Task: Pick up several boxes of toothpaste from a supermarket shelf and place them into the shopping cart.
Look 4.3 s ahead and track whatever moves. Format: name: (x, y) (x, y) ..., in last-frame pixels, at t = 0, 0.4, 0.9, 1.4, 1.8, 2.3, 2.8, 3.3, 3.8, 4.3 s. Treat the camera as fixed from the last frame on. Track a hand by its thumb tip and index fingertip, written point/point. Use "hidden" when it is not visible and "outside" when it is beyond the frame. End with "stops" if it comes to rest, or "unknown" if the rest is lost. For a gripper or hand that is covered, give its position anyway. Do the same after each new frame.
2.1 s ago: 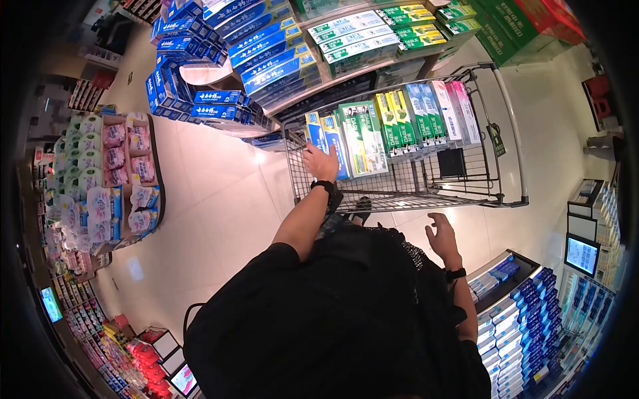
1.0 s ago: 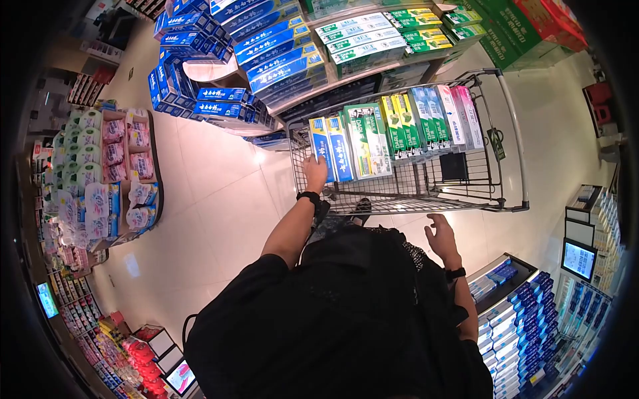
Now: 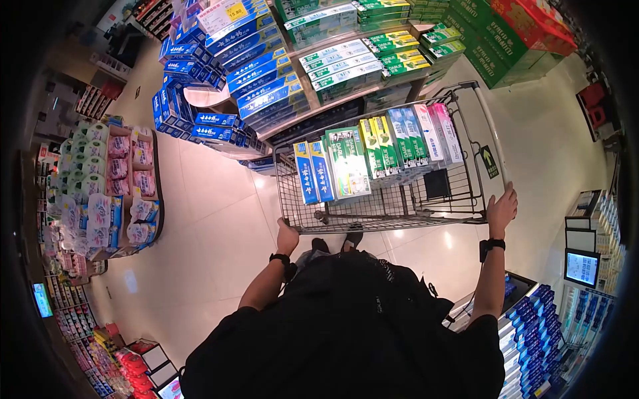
metal shopping cart: (381, 170) (382, 177) (376, 211) (368, 220) (350, 255) (318, 277) (283, 273) (253, 273) (237, 274) (218, 275)
left hand: (291, 224)/(282, 215) (298, 235)/(287, 225) (290, 256)/(277, 250) (329, 286)/(315, 287) (373, 314)/(360, 307) (410, 320)/(397, 316) (357, 330)/(355, 332) (314, 343)/(315, 346) (279, 345)/(280, 346) (247, 347)/(233, 347)
right hand: (496, 194)/(512, 180) (497, 202)/(514, 184) (495, 232)/(508, 209) (482, 258)/(489, 233) (445, 293)/(449, 265) (411, 313)/(400, 307) (381, 254)/(363, 250) (344, 277)/(329, 273) (318, 297)/(301, 290) (287, 300)/(274, 293)

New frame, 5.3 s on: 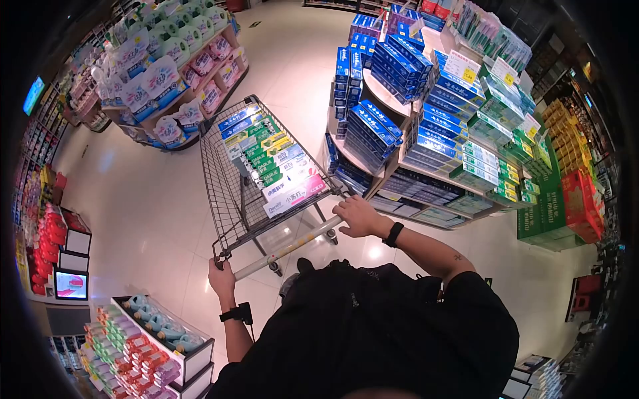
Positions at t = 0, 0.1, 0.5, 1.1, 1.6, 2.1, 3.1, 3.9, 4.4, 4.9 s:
metal shopping cart: (264, 175) (263, 168) (261, 149) (262, 137) (265, 130) (265, 130) (265, 130) (265, 126) (265, 126) (267, 114)
bunch of blue toothpaste boxes: (376, 122) (376, 122) (376, 122) (374, 118) (376, 121) (382, 131) (242, 116) (244, 146) (252, 154) (247, 155)
left hand: (225, 260)/(219, 257) (223, 253)/(216, 250) (210, 222)/(204, 216) (203, 203)/(201, 197) (204, 192)/(204, 186) (201, 179)/(192, 172) (230, 127)/(224, 105) (255, 145)/(230, 149) (263, 161)/(241, 153) (245, 144)/(244, 150)
right hand: (343, 227)/(340, 212) (339, 221)/(338, 208) (325, 195)/(326, 183) (374, 131)/(385, 105) (378, 130)/(389, 110) (381, 136)/(396, 119) (264, 118)/(260, 88) (304, 151)/(303, 146) (306, 151)/(305, 148) (314, 127)/(313, 125)

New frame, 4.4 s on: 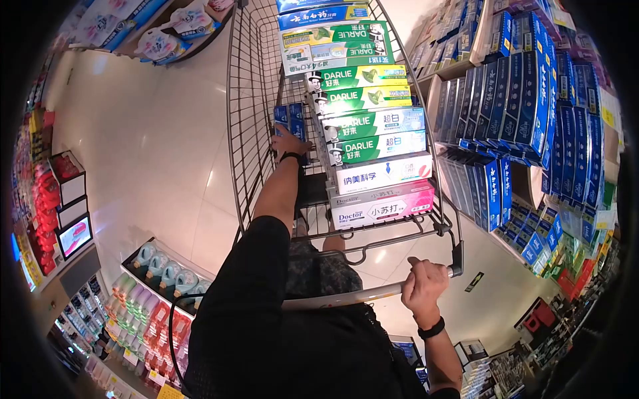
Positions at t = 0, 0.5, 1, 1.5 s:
metal shopping cart: (334, 130) (347, 121) (348, 131) (348, 131)
bunch of blue toothpaste boxes: (291, 125) (283, 128) (309, 166) (309, 166)
bunch of blue toothpaste boxes: (498, 192) (498, 192) (492, 168) (490, 187)
left hand: (309, 143)/(273, 123) (281, 111)/(277, 116) (280, 162)/(280, 155) (309, 192)/(300, 175)
right hand: (413, 273)/(412, 260) (443, 252)/(442, 247) (483, 200)/(514, 171) (484, 215)/(514, 186)

